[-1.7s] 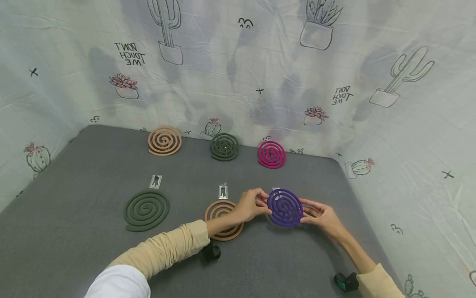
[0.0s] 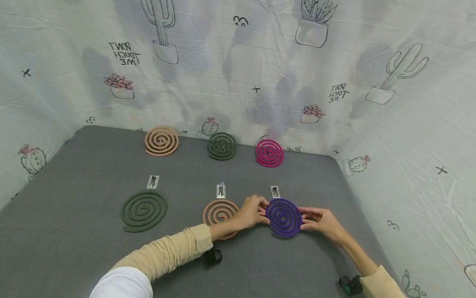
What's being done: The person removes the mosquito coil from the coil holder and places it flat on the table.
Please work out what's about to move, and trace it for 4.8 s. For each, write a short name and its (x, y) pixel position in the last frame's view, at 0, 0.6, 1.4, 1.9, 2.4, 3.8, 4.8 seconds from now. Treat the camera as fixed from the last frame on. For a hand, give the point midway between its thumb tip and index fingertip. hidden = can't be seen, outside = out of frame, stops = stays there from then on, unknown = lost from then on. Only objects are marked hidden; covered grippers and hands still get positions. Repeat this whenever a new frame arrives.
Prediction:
left hand: (268, 216) (267, 217) (268, 214) (267, 214) (267, 214) (262, 148) (258, 148)
right hand: (298, 220) (297, 221) (297, 221) (296, 221) (295, 221) (313, 181) (286, 157)

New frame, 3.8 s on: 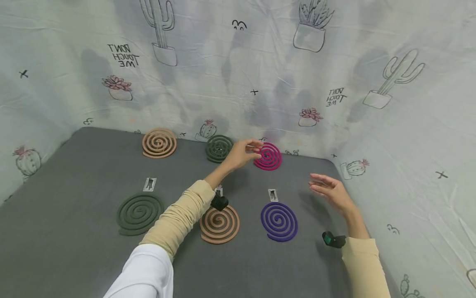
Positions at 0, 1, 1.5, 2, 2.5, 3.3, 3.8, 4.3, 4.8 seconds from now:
left hand: (260, 151) (256, 150) (253, 153) (254, 154) (255, 153) (257, 153) (259, 156) (260, 158) (260, 162)
right hand: (311, 184) (285, 160) (280, 160) (279, 158) (280, 157) (282, 155) (283, 158) (283, 162) (284, 162)

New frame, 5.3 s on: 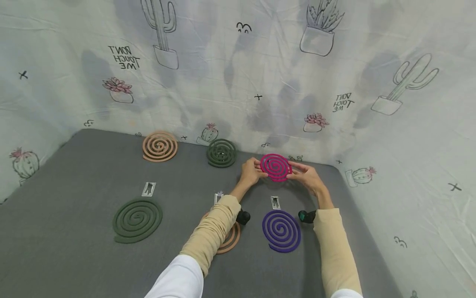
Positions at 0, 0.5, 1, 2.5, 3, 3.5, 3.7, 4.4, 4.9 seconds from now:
pink mosquito coil: (276, 168) (273, 170) (274, 174) (272, 179) stops
right hand: (286, 170) (285, 174) (286, 178) (284, 183) stops

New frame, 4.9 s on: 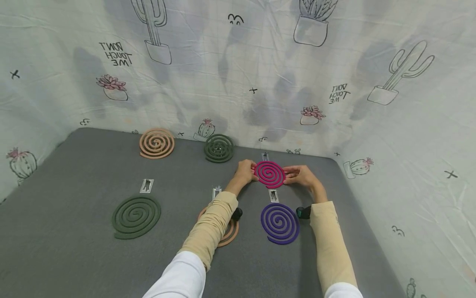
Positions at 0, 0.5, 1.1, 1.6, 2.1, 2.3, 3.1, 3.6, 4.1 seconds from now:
left hand: (255, 173) (259, 167) (235, 153) (206, 146) (199, 146) (200, 147) stops
right hand: (282, 176) (290, 174) (271, 163) (244, 155) (232, 151) stops

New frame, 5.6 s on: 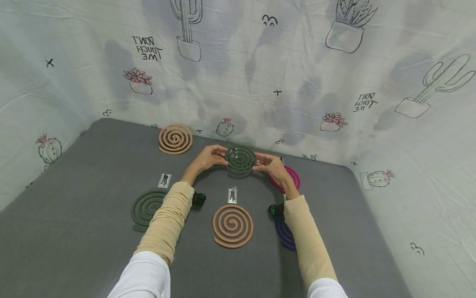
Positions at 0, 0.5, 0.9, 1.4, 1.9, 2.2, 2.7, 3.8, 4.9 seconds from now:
dark green mosquito coil: (240, 160) (237, 160) (236, 161) (236, 164) (235, 165) (235, 166) stops
left hand: (225, 157) (221, 159) (221, 158) (220, 162) (220, 163) stops

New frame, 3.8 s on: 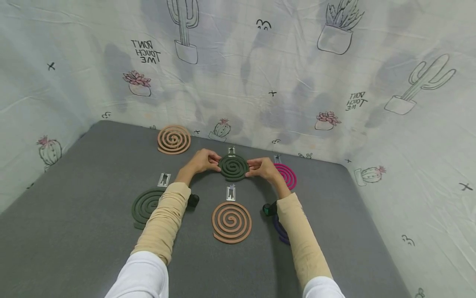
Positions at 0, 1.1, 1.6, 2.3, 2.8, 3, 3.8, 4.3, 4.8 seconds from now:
left hand: (217, 165) (218, 166) (218, 165) (218, 164) (217, 165) (218, 165) (212, 155) (180, 143) (154, 133)
right hand: (244, 169) (245, 169) (244, 170) (244, 169) (243, 170) (243, 170) (248, 165) (234, 155) (206, 144)

